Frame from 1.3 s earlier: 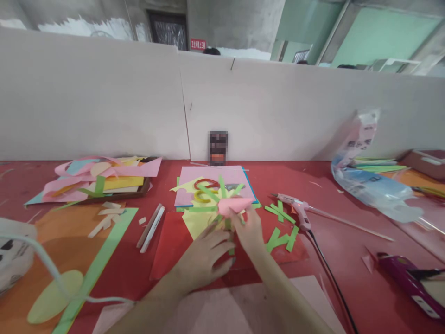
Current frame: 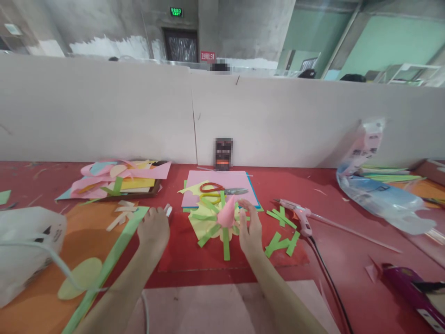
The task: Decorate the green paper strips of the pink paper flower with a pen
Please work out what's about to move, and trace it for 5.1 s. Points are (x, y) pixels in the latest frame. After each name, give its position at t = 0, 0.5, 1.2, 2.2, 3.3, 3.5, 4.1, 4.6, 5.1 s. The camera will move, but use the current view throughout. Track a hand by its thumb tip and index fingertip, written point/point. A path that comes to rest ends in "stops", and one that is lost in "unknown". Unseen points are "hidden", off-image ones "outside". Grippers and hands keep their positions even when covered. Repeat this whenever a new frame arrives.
dusty pink pen: (165, 210) (164, 211) (221, 247) (235, 234) (234, 239) (234, 238) (265, 218) (245, 206) (228, 233)
left hand: (165, 214)/(165, 214) (164, 212)/(161, 217) (215, 240)/(220, 252) (223, 244)/(226, 254) (225, 253)/(230, 263) (225, 252)/(230, 263) (223, 254)/(213, 270) (216, 240)/(214, 251) (219, 244)/(219, 254)
right hand: (242, 212)/(241, 201) (238, 231)/(231, 220) (224, 233)/(214, 226) (216, 234)/(216, 247) (215, 238)/(225, 250) (215, 237)/(224, 250) (256, 212)/(264, 228) (246, 221)/(244, 208) (224, 238)/(226, 239)

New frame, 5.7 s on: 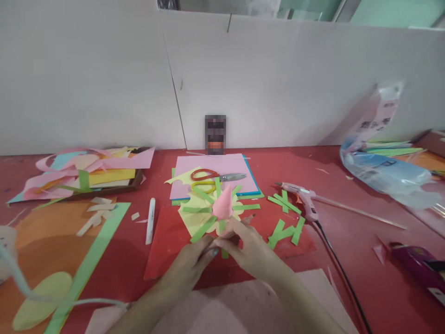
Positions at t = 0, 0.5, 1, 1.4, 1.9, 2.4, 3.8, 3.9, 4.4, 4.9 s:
pink paper cone flower with green strips: (222, 207) (222, 207) (221, 206) (219, 203) (220, 203) (220, 204) (217, 197) stops
dusty pink pen: (233, 233) (248, 223) (251, 214) (236, 225) (235, 226) (237, 230) (247, 217) (243, 222) (240, 229) (240, 229)
left hand: (215, 247)/(222, 249) (203, 238)/(213, 239) (200, 236)/(210, 233) (196, 235)/(205, 229) (189, 226)/(191, 216) (198, 231)/(200, 214) (196, 228)/(200, 217) (195, 228)/(200, 217) (193, 223)/(192, 208) (200, 213)/(203, 202)
right hand: (219, 240)/(221, 243) (255, 204)/(256, 220) (236, 215)/(233, 216) (233, 219)/(227, 208) (233, 218)/(230, 210) (233, 221)/(229, 213) (247, 214)/(255, 212) (242, 219)/(250, 215) (242, 224)/(245, 222) (241, 225)/(245, 222)

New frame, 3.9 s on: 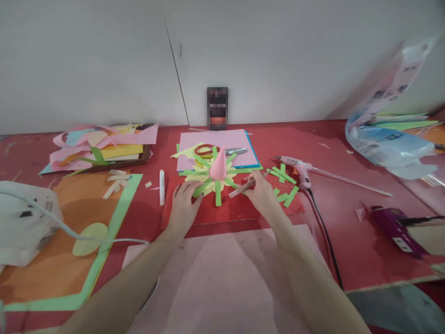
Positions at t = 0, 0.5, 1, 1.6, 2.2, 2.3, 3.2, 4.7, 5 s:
dusty pink pen: (242, 188) (239, 194) (239, 194) (244, 188) (269, 186) (267, 186) (248, 180) (245, 182) (244, 182)
left hand: (201, 194)/(205, 185) (198, 188)/(197, 177) (205, 181)/(206, 172) (212, 186)/(216, 174) (227, 206)/(228, 191) (229, 208)/(228, 192) (231, 217)/(230, 200) (229, 218)/(226, 200) (229, 218)/(226, 201)
right hand: (241, 186)/(248, 183) (241, 191)/(244, 188) (240, 191)/(244, 189) (250, 188)/(249, 184) (254, 171)/(242, 181) (248, 174)/(238, 185) (229, 176)/(234, 182) (225, 178)/(231, 186) (226, 178)/(230, 183)

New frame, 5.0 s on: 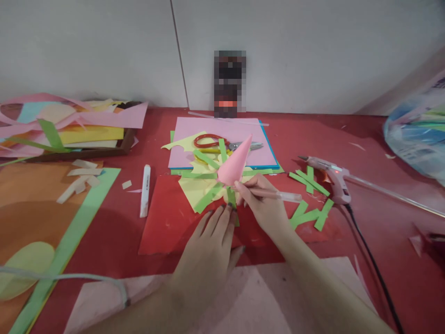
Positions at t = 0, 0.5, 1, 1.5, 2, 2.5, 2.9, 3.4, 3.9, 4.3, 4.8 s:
dusty pink pen: (267, 194) (268, 194) (267, 194) (269, 193) (268, 194) (269, 194) (274, 189) (276, 188) (269, 192) stops
left hand: (239, 243)/(235, 215) (239, 244)/(235, 216) (241, 243)/(236, 214) (241, 243)/(235, 214) (241, 242)/(236, 214) (242, 243)/(235, 215) (243, 243)/(241, 217) (243, 244)/(249, 234) (237, 238)/(239, 221) (233, 236)/(239, 220) (233, 237)/(239, 221)
right hand: (239, 185)/(244, 193) (240, 184)/(245, 193) (240, 184)/(246, 195) (242, 184)/(249, 195) (239, 185)/(246, 196) (241, 184)/(248, 194) (247, 180)/(253, 192) (247, 180)/(254, 194) (241, 184)/(250, 196) stops

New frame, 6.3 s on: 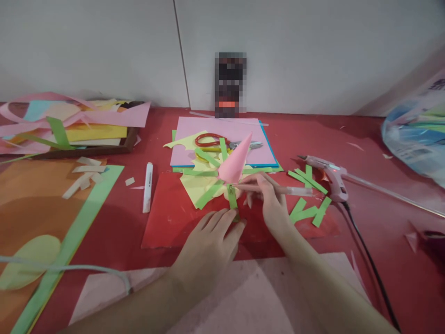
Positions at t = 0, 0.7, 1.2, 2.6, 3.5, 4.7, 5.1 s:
left hand: (233, 234)/(242, 223) (231, 234)/(241, 223) (225, 223)/(233, 203) (217, 207)/(224, 190) (225, 220)/(234, 202) (232, 224)/(236, 210) (232, 225)/(236, 211)
right hand: (257, 176)/(245, 187) (257, 176)/(238, 182) (261, 174)/(241, 183) (267, 171)/(245, 181) (266, 172)/(249, 183) (244, 179)/(252, 191) (245, 179)/(256, 192)

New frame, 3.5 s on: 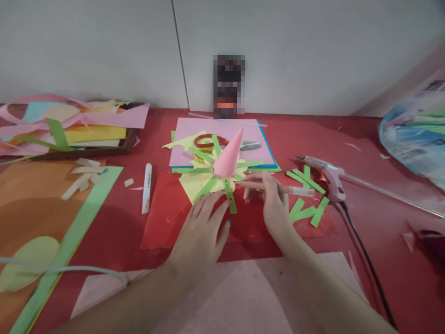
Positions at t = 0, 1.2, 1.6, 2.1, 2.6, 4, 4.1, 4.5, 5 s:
dusty pink pen: (275, 187) (264, 188) (266, 188) (265, 188) (291, 187) (261, 193) stops
left hand: (224, 220)/(232, 202) (230, 224)/(235, 210) (230, 225)/(235, 212) (230, 225)/(234, 211) (224, 221)/(229, 206) (224, 225)/(228, 220) stops
right hand: (264, 172)/(247, 183) (242, 179)/(251, 191) (243, 180)/(254, 192) (242, 180)/(254, 192) (283, 170)/(276, 165) (235, 185)/(245, 197) stops

